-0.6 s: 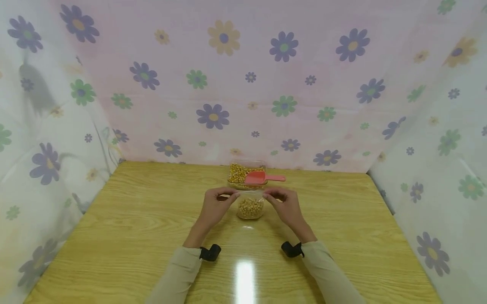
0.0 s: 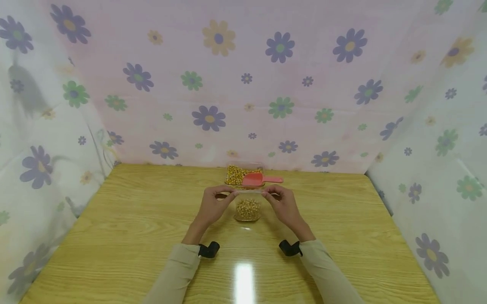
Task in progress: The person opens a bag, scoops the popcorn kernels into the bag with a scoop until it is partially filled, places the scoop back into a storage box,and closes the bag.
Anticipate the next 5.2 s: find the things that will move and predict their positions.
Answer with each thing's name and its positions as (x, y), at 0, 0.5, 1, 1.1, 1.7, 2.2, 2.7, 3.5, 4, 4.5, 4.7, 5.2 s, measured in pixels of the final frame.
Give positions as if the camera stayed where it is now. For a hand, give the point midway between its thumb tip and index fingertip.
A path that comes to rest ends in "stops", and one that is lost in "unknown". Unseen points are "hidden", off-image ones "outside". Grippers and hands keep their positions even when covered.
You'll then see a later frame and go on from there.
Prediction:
left hand: (233, 193) (235, 194) (235, 196) (235, 196) (238, 197) (238, 197) (241, 197) (243, 198) (245, 199) (240, 198) (237, 197) (234, 198)
right hand: (257, 194) (254, 196) (253, 197) (253, 197) (252, 197) (251, 197) (251, 197) (249, 197) (246, 199) (248, 198) (251, 197) (252, 200)

